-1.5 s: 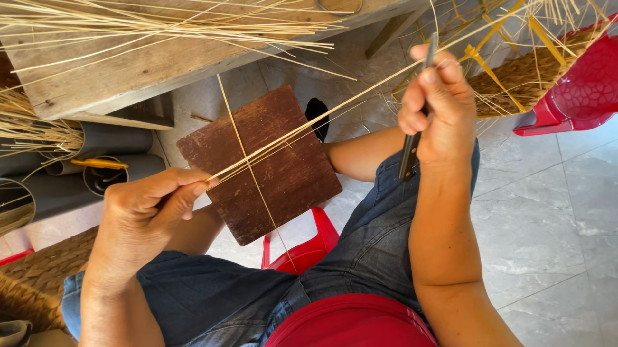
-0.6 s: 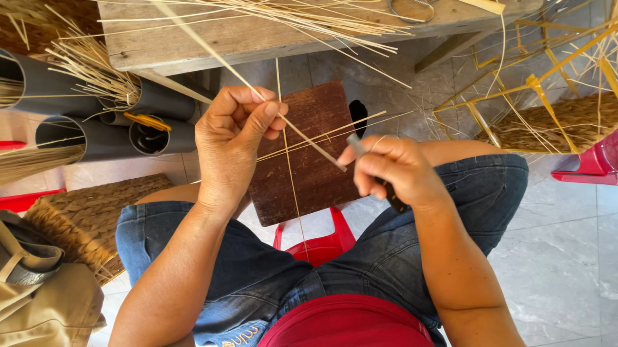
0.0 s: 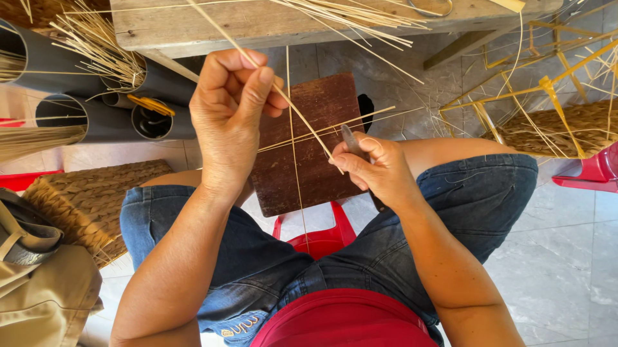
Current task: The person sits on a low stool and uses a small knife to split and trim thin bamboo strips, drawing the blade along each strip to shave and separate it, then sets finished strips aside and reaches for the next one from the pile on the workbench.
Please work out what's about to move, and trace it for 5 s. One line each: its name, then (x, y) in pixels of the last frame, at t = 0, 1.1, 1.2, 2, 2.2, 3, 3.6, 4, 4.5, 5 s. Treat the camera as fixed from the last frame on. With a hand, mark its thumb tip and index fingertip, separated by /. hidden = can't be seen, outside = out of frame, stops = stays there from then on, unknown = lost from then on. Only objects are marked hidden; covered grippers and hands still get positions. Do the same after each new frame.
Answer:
small black-handled knife: (362, 166) (350, 242) (365, 253) (414, 331) (376, 322) outside outside outside outside outside
thin bamboo strip: (263, 75) (292, 96) (303, 114) (229, 278) outside outside outside outside outside outside
left hand: (266, 71)/(259, 62) (296, 100)/(298, 91) (313, 126)/(317, 117) (405, 340)/(434, 331) outside outside outside outside outside outside
right hand: (340, 156)/(337, 156) (338, 221)/(328, 191) (356, 238)/(356, 193) (414, 325)/(418, 286) (372, 307)/(355, 288) outside outside outside outside outside

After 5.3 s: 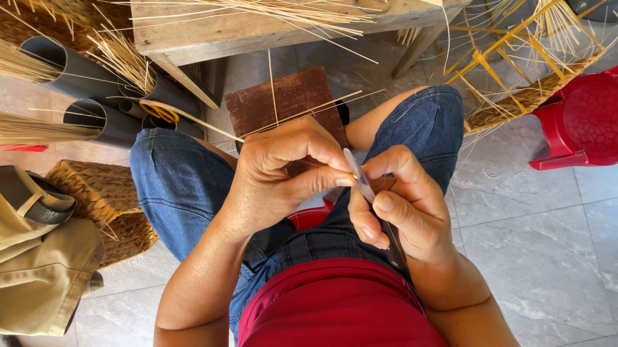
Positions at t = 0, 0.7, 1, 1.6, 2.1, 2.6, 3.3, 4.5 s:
small black-handled knife: (374, 206) (377, 201) (365, 192) (324, 184) (320, 146) (347, 109) (370, 113) (505, 106)
thin bamboo strip: (241, 141) (238, 152) (237, 147) (303, 101) (310, 119) (336, 102) (339, 119) (192, 101)
thin bamboo sliver: hidden hidden hidden hidden hidden hidden (465, 179) (433, 64)
left hand: (349, 179)/(346, 168) (341, 178)/(343, 168) (344, 165)/(340, 148) (315, 212)/(312, 204) (296, 306)/(287, 302) (300, 304)/(298, 297) (230, 211)/(220, 215) (94, 155)/(90, 165)
right hand: (389, 198)/(367, 175) (389, 190)/(367, 165) (371, 177)/(355, 156) (327, 198)/(322, 169) (318, 154)/(317, 127) (344, 112)/(351, 86) (376, 106)/(373, 88) (537, 98)/(520, 85)

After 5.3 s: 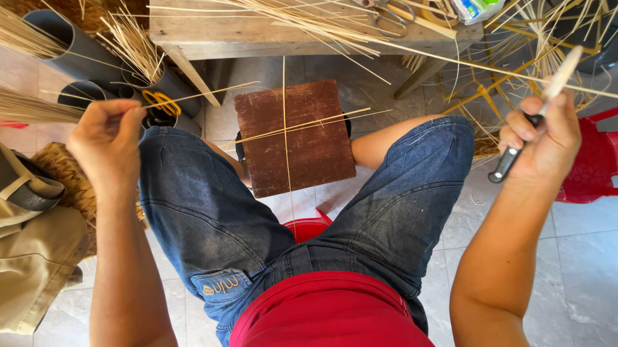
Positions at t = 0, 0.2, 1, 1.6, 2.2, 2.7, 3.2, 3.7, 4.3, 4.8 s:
small black-handled knife: (536, 116) (499, 88) (447, 47) (333, 22) hidden hidden (357, 36) (354, 45) (346, 35) (370, 35)
thin bamboo strip: (198, 95) (213, 74) (249, 52) (257, 60) (315, 40) (322, 21) (326, 8) (339, 20) (329, 27) outside
thin bamboo sliver: (478, 67) (463, 47) (449, 14) hidden hidden hidden hidden hidden hidden hidden
left hand: (137, 111)/(133, 109) (167, 79)/(164, 76) (182, 32)/(176, 25) (195, 34)/(187, 22) (200, 16)/(195, 15) (195, 16)/(190, 16) (220, 26)/(218, 19) (271, 60)/(276, 51) (307, 82)/(308, 75) (269, 43)/(276, 42)
right hand: (565, 99)/(554, 93) (523, 68)/(514, 64) (469, 17)/(459, 20) outside unknown

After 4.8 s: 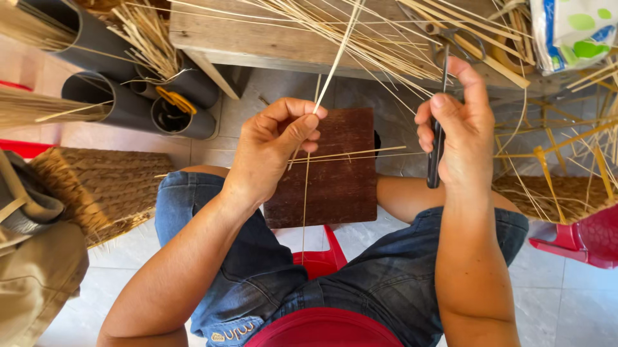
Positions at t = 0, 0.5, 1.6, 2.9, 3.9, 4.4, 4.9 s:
small black-handled knife: (439, 118) (446, 129) (436, 117) (475, 141) (451, 142) (426, 149) (444, 142)
thin bamboo strip: (336, 63) (172, 56) (104, 53) hidden hidden hidden hidden
long flat bamboo strip: (297, 160) (297, 160) (297, 160) (301, 164) (399, 90) (396, 96) (415, 112)
left hand: (313, 118)/(322, 114) (199, 85)/(192, 85) (91, 47)/(73, 36) (320, 158)/(320, 153) (379, 94)/(383, 87) (378, 101)/(377, 98) (378, 125)/(377, 123)
right hand: (438, 97)/(441, 69) (444, 108)/(437, 92) (432, 101)/(426, 90) (481, 110)/(463, 104) (453, 131)/(458, 89) (424, 140)/(423, 102) (442, 126)/(443, 101)

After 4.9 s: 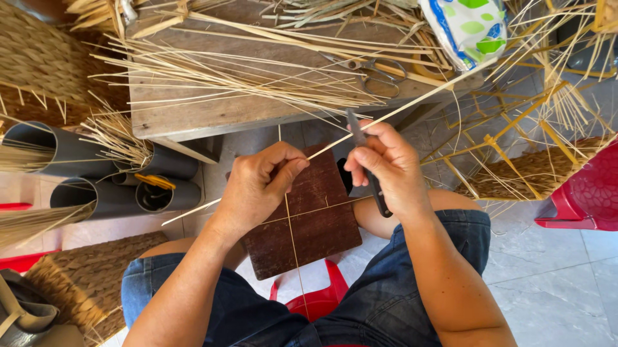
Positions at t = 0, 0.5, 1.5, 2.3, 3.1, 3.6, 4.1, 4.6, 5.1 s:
small black-handled knife: (368, 162) (466, 134) (450, 140) (354, 183) (447, 148) (397, 171) (337, 192) (350, 185) (391, 167)
long flat bamboo strip: (333, 145) (310, 154) (307, 161) (323, 163) (293, 160) (164, 130) (315, 155) (386, 139) (355, 140)
left hand: (303, 164)/(303, 163) (260, 174)/(263, 173) (263, 179)/(266, 176) (299, 179)/(302, 173) (284, 167)/(285, 168) (196, 135)/(186, 137) (278, 161)/(276, 156) (301, 171)/(297, 158) (270, 180)/(273, 173)
right hand: (360, 149)/(356, 129) (479, 110)/(477, 91) (461, 120)/(456, 102) (350, 170)/(342, 153) (452, 125)/(470, 98) (392, 161)/(381, 138) (329, 181)/(324, 150) (344, 171)/(339, 147) (387, 151)/(385, 125)

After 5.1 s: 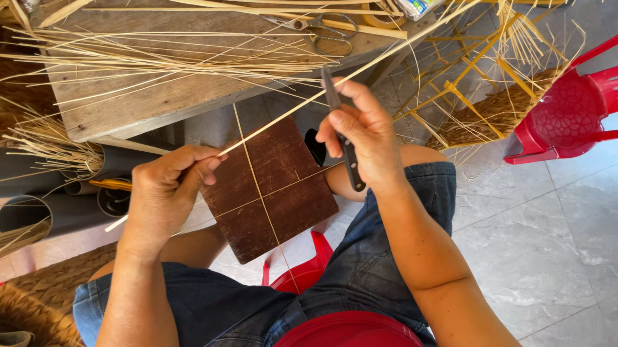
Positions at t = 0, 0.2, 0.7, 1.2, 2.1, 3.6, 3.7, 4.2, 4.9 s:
small black-handled knife: (342, 129) (370, 115) (430, 96) (445, 95) (334, 140) (360, 127) (346, 135) (325, 150) (363, 129)
long flat bamboo strip: (299, 106) (293, 109) (287, 117) (214, 122) (250, 140) (290, 136) (301, 129) (293, 136) (304, 119)
left hand: (218, 164)/(219, 155) (201, 168)/(203, 157) (180, 174)/(182, 161) (182, 159)/(187, 150) (236, 159)/(239, 154) (244, 174)/(238, 142) (261, 170)/(249, 139) (282, 153)/(267, 145) (217, 132)/(212, 141)
right hand: (335, 113)/(329, 85) (366, 95)/(364, 64) (440, 69)/(448, 40) (453, 70)/(464, 42) (318, 130)/(308, 95) (358, 110)/(351, 84) (343, 120)/(335, 92) (321, 137)/(311, 109) (368, 114)/(365, 87)

